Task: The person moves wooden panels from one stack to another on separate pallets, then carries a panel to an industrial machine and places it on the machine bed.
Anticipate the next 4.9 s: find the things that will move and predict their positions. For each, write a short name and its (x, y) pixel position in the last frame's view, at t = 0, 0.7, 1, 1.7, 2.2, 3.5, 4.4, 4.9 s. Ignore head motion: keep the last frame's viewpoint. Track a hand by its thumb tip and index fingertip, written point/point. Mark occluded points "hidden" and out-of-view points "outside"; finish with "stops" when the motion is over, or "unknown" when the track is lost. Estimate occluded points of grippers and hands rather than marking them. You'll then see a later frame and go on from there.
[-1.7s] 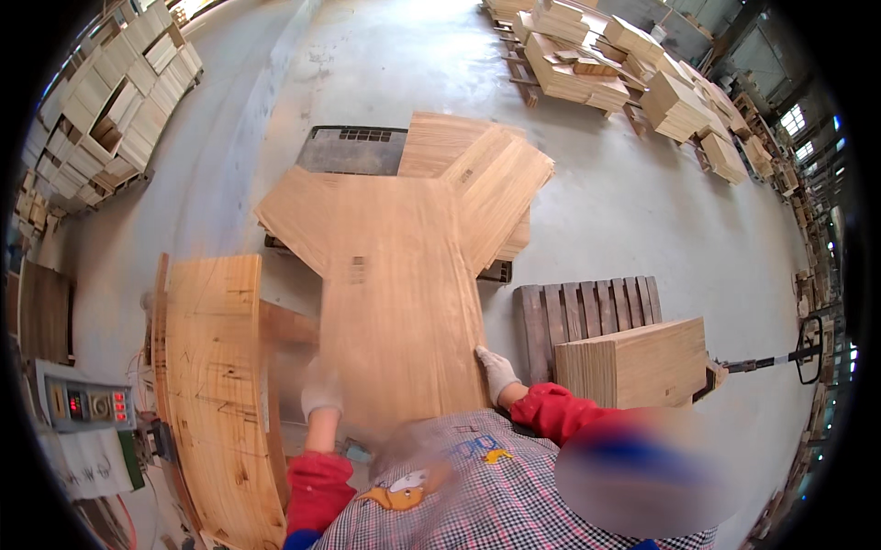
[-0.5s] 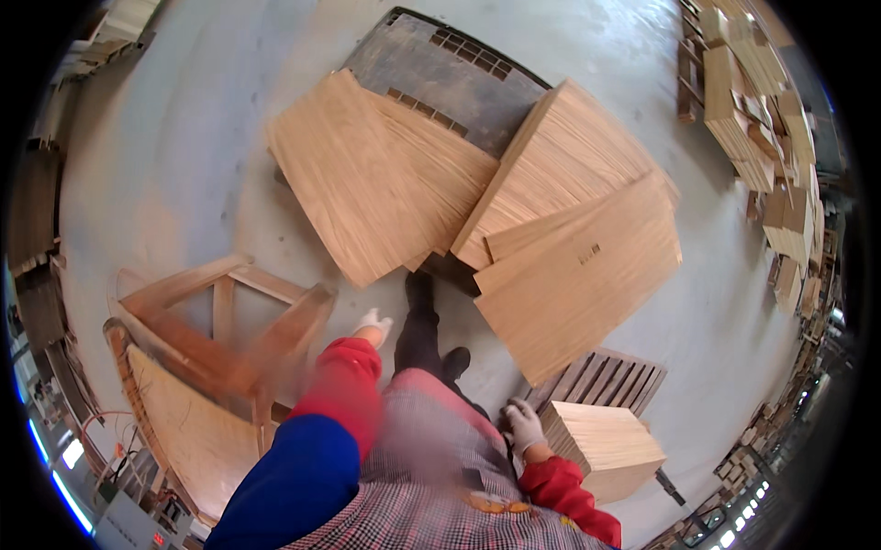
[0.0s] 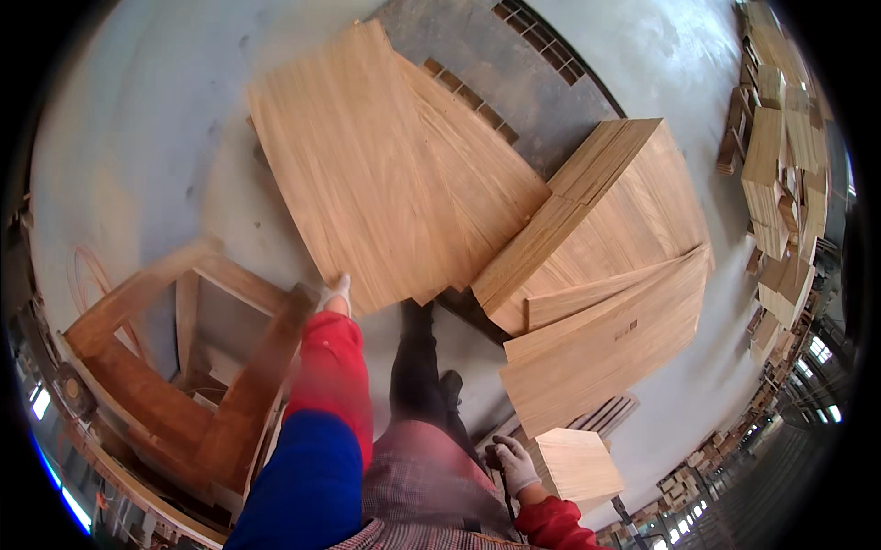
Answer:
small bunch of wooden panels: (351, 172) (390, 171) (386, 182) (379, 187) (574, 405) (574, 540) (598, 521) (598, 521)
brown wood-grain panel: (475, 172) (475, 172) (475, 172) (475, 172) (475, 172) (475, 172) (475, 172) (415, 165)
left hand: (346, 277)/(321, 289) (382, 265)/(384, 264) (381, 260)/(385, 260) (285, 260)/(299, 265) (306, 347)/(321, 338) (552, 496)/(550, 480) (392, 351)/(385, 347) (425, 255)/(425, 265)
right hand: (500, 446)/(495, 438) (516, 176)/(537, 160) (514, 175)/(535, 162) (443, 231)/(454, 245) (537, 394)/(540, 389) (487, 524)/(481, 514) (580, 433)/(589, 422) (516, 179)/(532, 164)

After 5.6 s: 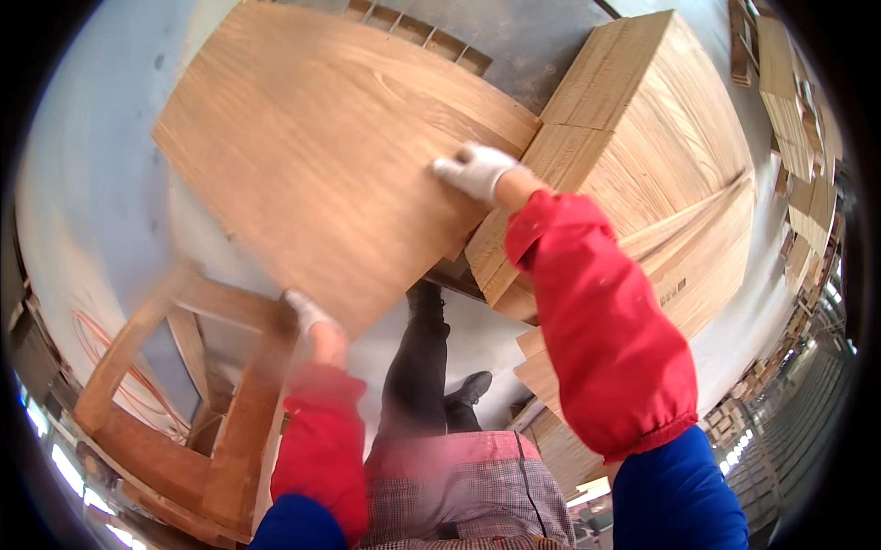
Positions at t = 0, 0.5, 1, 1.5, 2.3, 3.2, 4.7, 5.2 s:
brown wood-grain panel: (324, 165) (373, 340) (655, 438) (594, 484) (608, 481) (608, 481) (608, 481) hidden
brown wood-grain panel: (461, 96) (461, 96) (461, 96) (461, 96) (461, 96) (368, 147) (583, 467) (598, 511)
left hand: (286, 293)/(308, 278) (299, 418)/(316, 393) (537, 452)/(537, 428) (603, 480)/(595, 466) (434, 346)/(428, 317) (413, 233)/(414, 236) (384, 450)/(395, 421) (577, 473)/(571, 457)
right hand: (431, 164)/(456, 158) (514, 436)/(519, 411) (587, 514)/(583, 500) (535, 516)/(531, 509) (643, 456)/(653, 445) (519, 130)/(538, 111) (568, 496)/(558, 480) (531, 531)/(523, 524)

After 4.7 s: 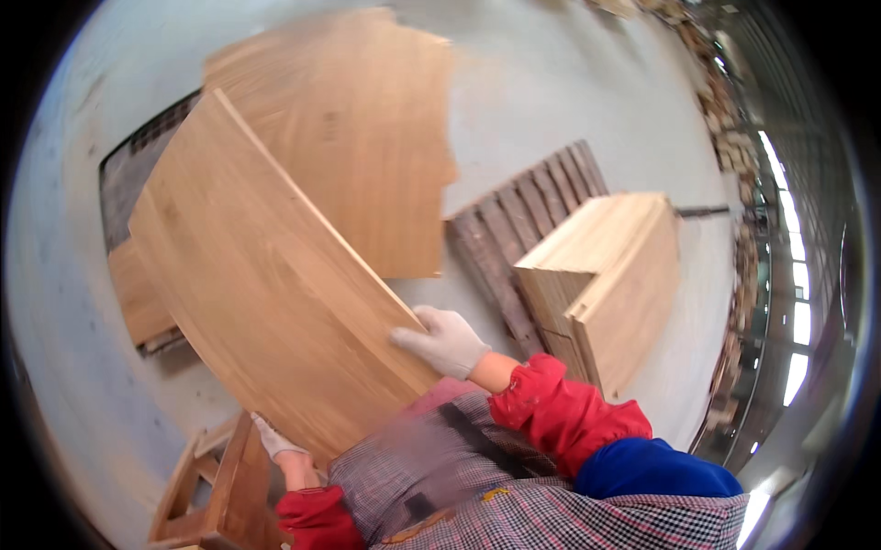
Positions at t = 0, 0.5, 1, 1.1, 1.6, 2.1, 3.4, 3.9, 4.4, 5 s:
brown wood-grain panel: (268, 282) (616, 319) (644, 310) (644, 310) (644, 310) hidden hidden hidden hidden hidden
light wood-grain panel: (140, 291) (140, 291) (140, 291) (140, 291) (140, 291) (171, 267) hidden hidden hidden outside
left hand: (254, 413)/(270, 396) (512, 314)/(497, 308) (605, 320)/(601, 299) (551, 335)/(547, 320) (278, 374)/(281, 376) (220, 309)/(232, 315) (272, 491)/(269, 487) outside outside unknown
right hand: (399, 333)/(410, 331) (602, 413)/(588, 415) (629, 396)/(636, 390) (632, 386)/(640, 378) (355, 204)/(354, 173) (285, 152)/(298, 119) (282, 279)/(275, 264) (264, 353)/(249, 392) (365, 545)/(361, 543) outside

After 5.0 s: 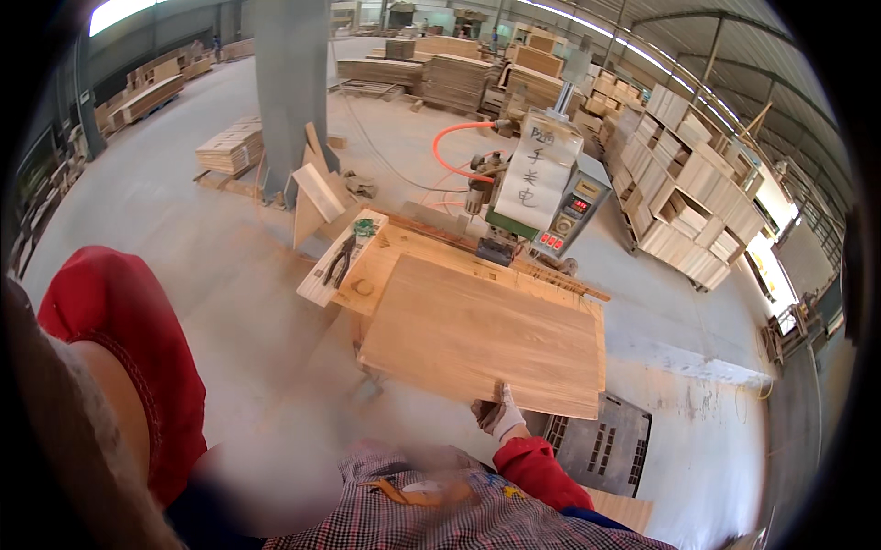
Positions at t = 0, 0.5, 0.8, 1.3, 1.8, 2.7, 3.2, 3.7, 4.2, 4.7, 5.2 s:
light wood-grain panel: (482, 337) (516, 264) (539, 210) (539, 210) (539, 210) (470, 263) (464, 245) (447, 241) (425, 242) stops
left hand: (200, 343)/(124, 271) (327, 325)/(265, 234) (441, 190)/(422, 136) (452, 179)/(436, 135) (468, 169)/(446, 124) (378, 346)/(366, 311) (369, 326)/(361, 291) (369, 320)/(365, 286) (364, 316)/(362, 284) stops
right hand: (507, 384)/(494, 387) (530, 350)/(521, 358) (511, 281)/(505, 287) (478, 316)/(472, 320) (523, 373)/(517, 372) (553, 386)/(578, 352) (544, 362)/(566, 332) stops

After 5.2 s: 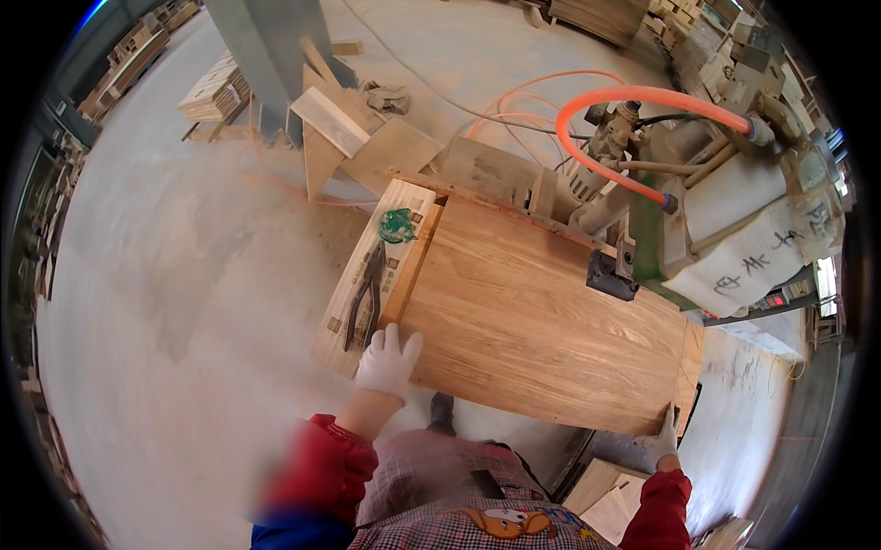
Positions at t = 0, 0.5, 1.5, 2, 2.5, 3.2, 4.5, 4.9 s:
light wood-grain panel: (544, 319) (562, 329) (594, 351) (599, 347) (593, 344) (589, 342) (579, 337) (601, 376)
left hand: (411, 383)/(415, 336) (408, 379)/(411, 328) (387, 369)/(400, 311) (389, 376)/(399, 316) (391, 375)/(401, 315) (393, 375)/(401, 316) (397, 379)/(402, 324) (418, 407)/(415, 394)
right hand: (634, 443)/(675, 401) (630, 439)/(670, 402) (629, 438)/(667, 400) (631, 437)/(667, 399) (630, 437)/(667, 398) (630, 437)/(668, 398) (629, 428)/(670, 402) (523, 465)/(521, 449)

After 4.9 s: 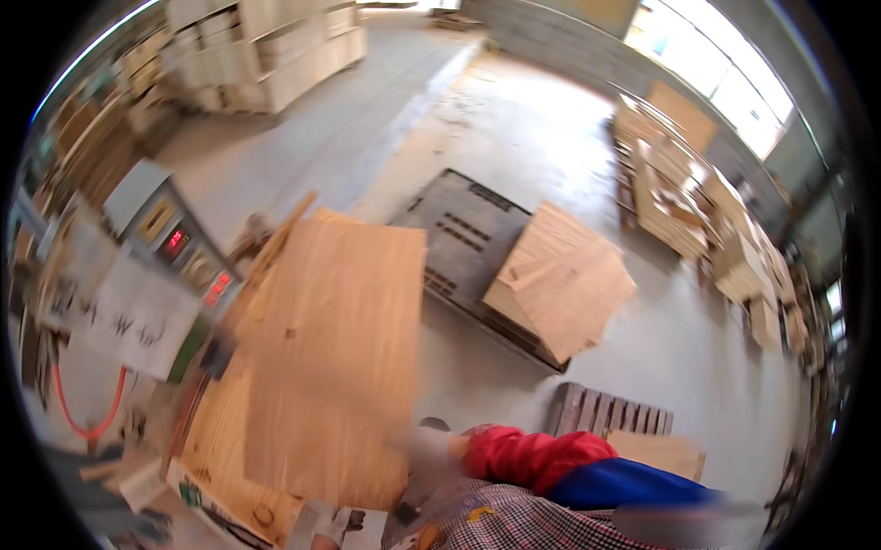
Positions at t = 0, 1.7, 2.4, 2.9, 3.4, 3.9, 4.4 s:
brown wood-grain panel: hidden hidden hidden hidden hidden (590, 466) (583, 442)
brown wood-grain panel: (661, 461) (661, 461) (661, 461) (657, 494) (674, 485) (651, 420) (641, 391)
light wood-grain panel: (337, 357) (600, 309) (609, 308) stops
left hand: (346, 513)/(342, 508) (539, 299)/(541, 308) (589, 425)/(587, 422) (567, 461)/(569, 450) (605, 454)/(599, 464) (597, 400)/(600, 392) (567, 406)/(563, 391)
right hand: (402, 454)/(393, 447) (603, 428)/(598, 427) (541, 532)/(535, 540) (568, 538)/(554, 546) (591, 524)/(574, 522) (589, 490)/(580, 477) (609, 449)/(602, 442)

